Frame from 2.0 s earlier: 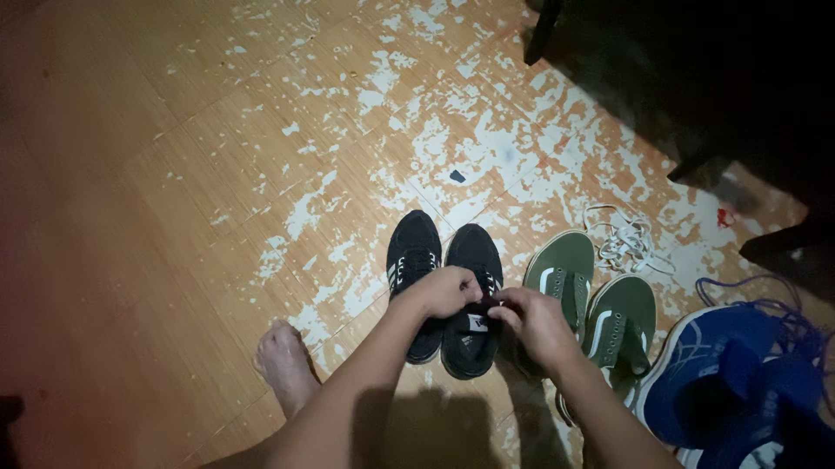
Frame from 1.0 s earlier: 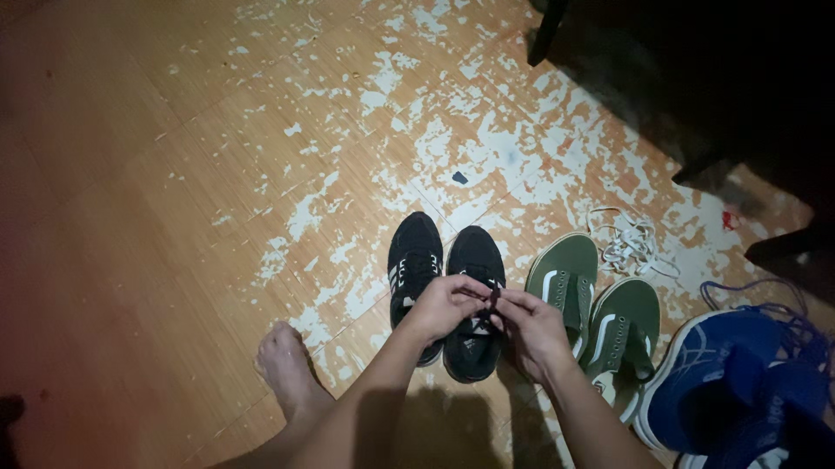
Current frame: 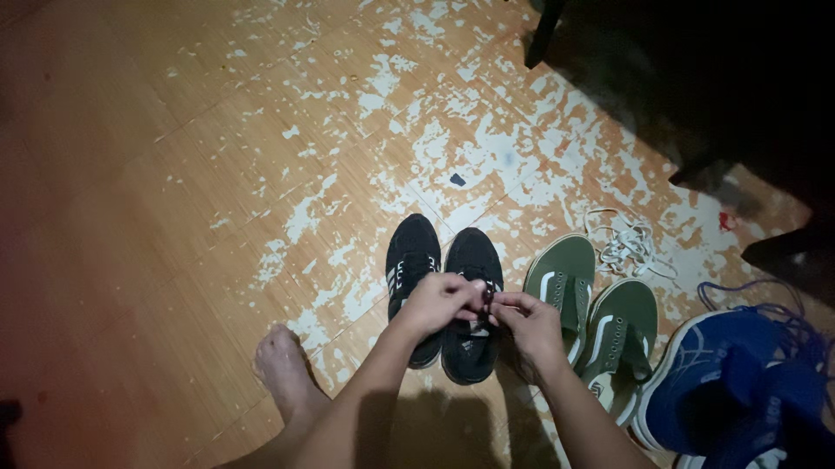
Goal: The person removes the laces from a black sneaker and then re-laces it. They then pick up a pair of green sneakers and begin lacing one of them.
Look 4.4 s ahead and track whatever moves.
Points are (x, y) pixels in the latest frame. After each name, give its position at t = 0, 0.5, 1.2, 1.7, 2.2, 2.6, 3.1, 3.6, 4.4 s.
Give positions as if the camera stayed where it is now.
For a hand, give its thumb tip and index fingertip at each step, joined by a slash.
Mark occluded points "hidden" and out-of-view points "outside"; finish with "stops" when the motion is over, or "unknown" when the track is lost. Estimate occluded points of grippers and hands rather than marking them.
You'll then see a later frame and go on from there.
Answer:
left hand: (481, 283)/(480, 298) (450, 311)/(447, 303) (482, 312)/(486, 307) (480, 302)/(471, 303) (482, 303)/(474, 300) (486, 303)/(475, 298) (486, 301)/(474, 304) (467, 290)/(453, 292) (409, 312)/(415, 306)
right hand: (496, 305)/(494, 297) (498, 306)/(495, 299) (494, 304)/(491, 295) (485, 313)/(489, 303) (487, 316)/(491, 310) (490, 317)/(494, 308) (484, 317)/(492, 314) (502, 325)/(510, 327) (483, 334)/(470, 338)

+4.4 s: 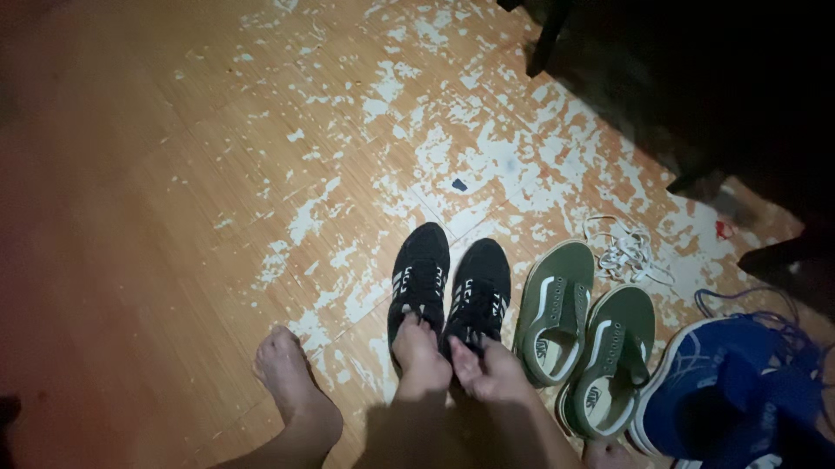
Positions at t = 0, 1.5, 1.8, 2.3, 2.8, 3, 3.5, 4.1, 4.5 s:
black sneaker with white stripes: (419, 294) (423, 233) (426, 222) (431, 230) stops
black sneaker with white stripes: (479, 307) (479, 239) (480, 238) (488, 242) stops
green Vans sneaker: (553, 313) (553, 313) (553, 313) (570, 314) (564, 317) (572, 318) stops
white shoelace: (625, 254) (625, 254) (625, 254) (625, 254) (625, 254) (625, 254) (635, 250) (644, 237) (618, 225)
left hand: (411, 316)/(417, 310) (453, 263)/(430, 245) (452, 265)/(436, 248) (552, 355)/(549, 313) (565, 341)/(557, 337) (577, 338)/(567, 326) (590, 291)/(590, 283) (654, 237)/(646, 228) (516, 169)/(522, 188)
right hand: (483, 339)/(471, 343) (484, 284)/(478, 275) (493, 289)/(486, 286) (618, 366)/(648, 342) (624, 307)/(627, 294) (612, 285)/(618, 274) (615, 288)/(617, 280) (671, 228)/(663, 222) (761, 276)/(752, 275)

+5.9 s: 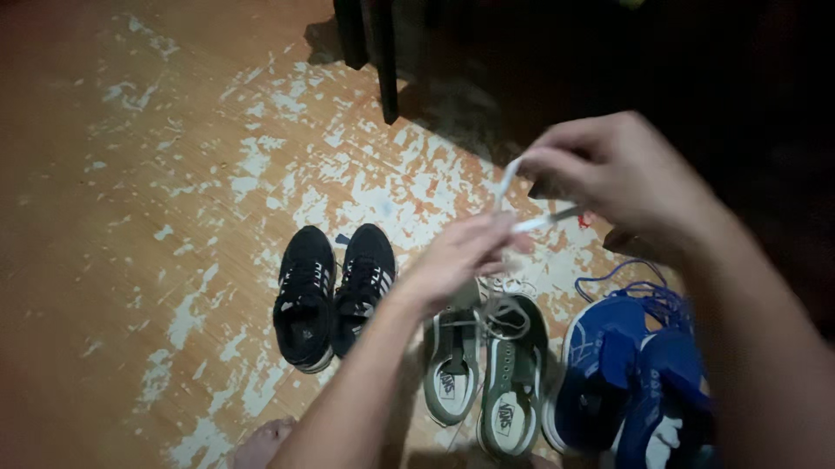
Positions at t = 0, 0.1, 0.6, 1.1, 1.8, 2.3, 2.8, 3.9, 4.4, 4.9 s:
white shoelace: (515, 224) (503, 223) (459, 280) (449, 291) (455, 291) (444, 296) (449, 301) (456, 272) (497, 224) (440, 250)
left hand: (505, 221)/(522, 244) (465, 231)/(467, 259) (428, 268)/(441, 276) (397, 262)/(410, 260) (413, 275)/(425, 267) (415, 270)/(428, 260) (413, 257)/(426, 246) (429, 250)/(446, 252) (435, 232)/(444, 255) (268, 202)/(295, 216)
right hand: (528, 163)/(524, 170) (586, 147)/(583, 152) (514, 253)/(523, 233) (489, 301)/(476, 312) (475, 284)/(470, 286) (455, 299)/(456, 304) (460, 302)/(457, 299) (470, 279)/(471, 276) (560, 219)/(567, 216) (607, 296)/(617, 302)

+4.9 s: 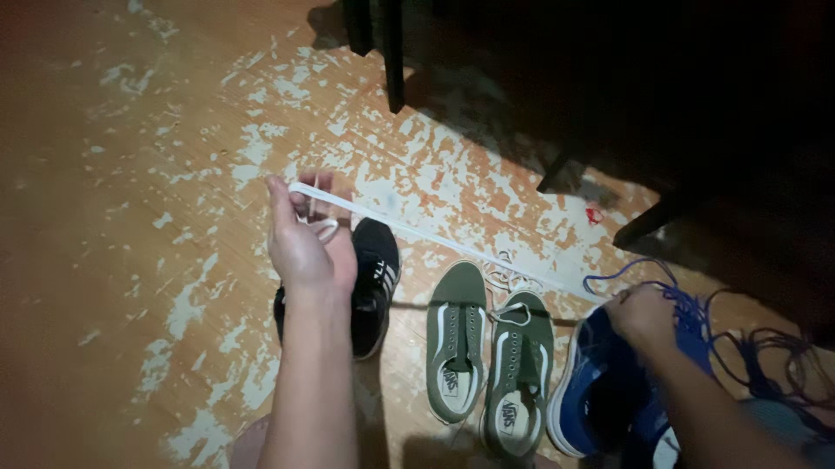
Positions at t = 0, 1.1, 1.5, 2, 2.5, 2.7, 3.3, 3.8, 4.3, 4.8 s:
white shoelace: (446, 244) (531, 278) (523, 287) (524, 280) (513, 273) (521, 269) (509, 280) (511, 288) (506, 289) (536, 269)
left hand: (268, 191)/(297, 206) (389, 247)/(391, 244) (433, 280)/(426, 292) (513, 264)/(502, 262) (505, 265)/(495, 265) (500, 258)/(495, 258) (490, 285)/(492, 294) (485, 290)/(490, 294) (473, 290)/(473, 296) (468, 326)/(471, 317)
right hand: (617, 295)/(627, 301) (685, 244)/(679, 244) (624, 252)/(624, 256) (541, 243)/(531, 233) (511, 266)/(511, 271) (535, 244)/(533, 250) (509, 288)/(506, 249) (502, 305)/(495, 269) (507, 288)/(506, 282) (489, 304)/(493, 306)

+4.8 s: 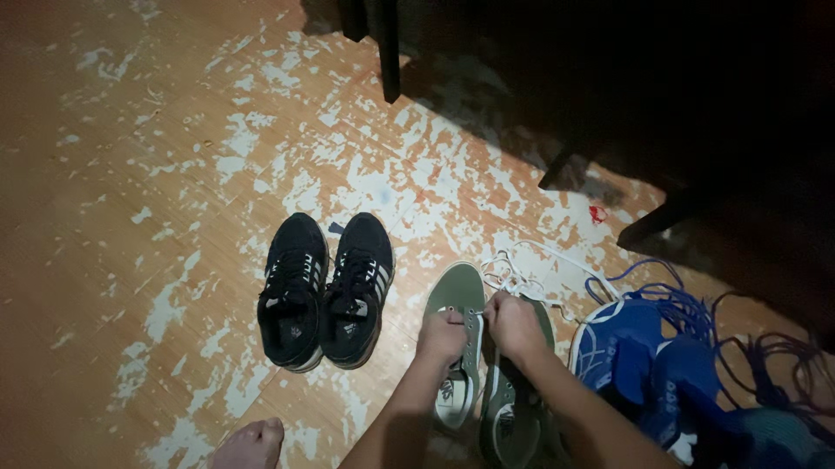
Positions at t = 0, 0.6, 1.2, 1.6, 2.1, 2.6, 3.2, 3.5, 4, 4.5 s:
white shoelace: (538, 271) (538, 273) (517, 285) (462, 320) (428, 307) (472, 291) (493, 300) (469, 310) stops
left hand: (465, 330)/(469, 320) (463, 339)/(468, 327) (457, 326)/(456, 329) (379, 279)/(379, 284) (169, 185)/(205, 191) (452, 266)/(447, 253) (455, 340)/(436, 316) (448, 333)/(442, 318) (431, 332)/(430, 321) (438, 334)/(432, 321)
right hand: (487, 307)/(492, 308) (486, 318)/(486, 320) (460, 325)/(483, 309) (476, 315)/(486, 312) (552, 259)/(574, 278) (488, 246)/(478, 243) (470, 314)/(472, 316) (461, 319)/(464, 321) (450, 317)/(454, 321) (451, 323)/(453, 325)

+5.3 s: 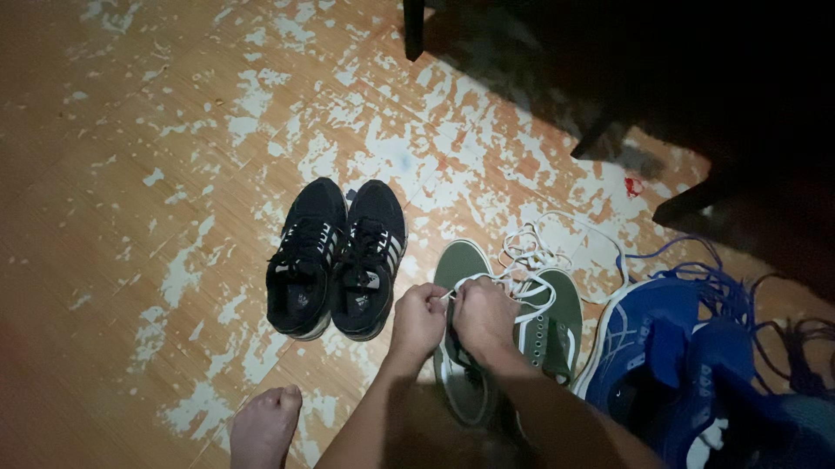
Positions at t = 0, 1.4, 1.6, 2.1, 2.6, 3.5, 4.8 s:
green Vans sneaker: (466, 331) (481, 328) (481, 328) (481, 328) (473, 314) (474, 320) (476, 322)
white shoelace: (483, 280) (472, 292) (463, 283) (455, 272) (480, 288) (465, 286) (481, 293)
left hand: (438, 300)/(442, 294) (362, 189)/(366, 190) (246, 108)/(242, 93) (102, 130)/(89, 95) (450, 287)/(460, 273) (478, 293)/(452, 271) (473, 295)/(470, 288)
right hand: (460, 293)/(463, 293) (543, 289)/(530, 262) (521, 308)/(510, 277) (561, 268)/(583, 284) (488, 291)/(490, 280) (476, 294)/(475, 277) (483, 294)/(487, 290)

